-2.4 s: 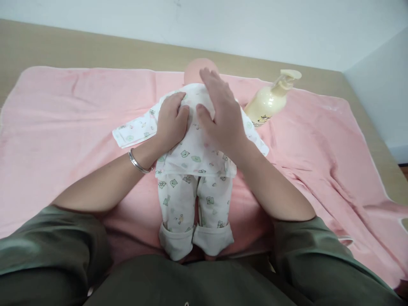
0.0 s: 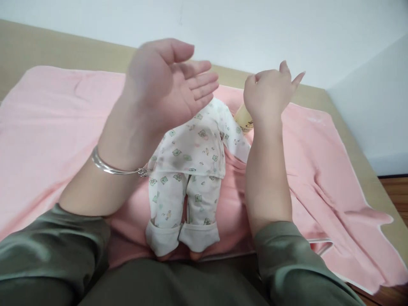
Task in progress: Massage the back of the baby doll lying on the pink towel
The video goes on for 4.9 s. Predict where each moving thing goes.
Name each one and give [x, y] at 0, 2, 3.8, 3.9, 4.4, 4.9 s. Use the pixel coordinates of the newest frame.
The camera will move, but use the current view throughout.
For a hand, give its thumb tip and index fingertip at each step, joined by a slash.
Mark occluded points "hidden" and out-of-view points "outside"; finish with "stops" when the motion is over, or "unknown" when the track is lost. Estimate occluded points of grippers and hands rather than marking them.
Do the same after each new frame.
right hand: [252, 76]/[243, 87] [200, 73]/[216, 10] [189, 121]/[189, 102] [194, 113]/[197, 96] [192, 114]/[195, 97] [199, 112]/[205, 96]

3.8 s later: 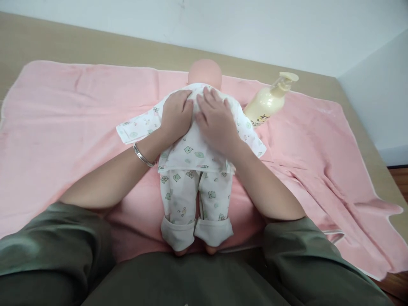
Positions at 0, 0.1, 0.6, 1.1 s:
left hand: [192, 99]/[196, 94] [191, 100]/[196, 93] [199, 105]/[196, 92] [201, 109]/[197, 94]
right hand: [198, 116]/[197, 96] [203, 108]/[205, 89] [201, 109]/[203, 90] [208, 107]/[214, 88]

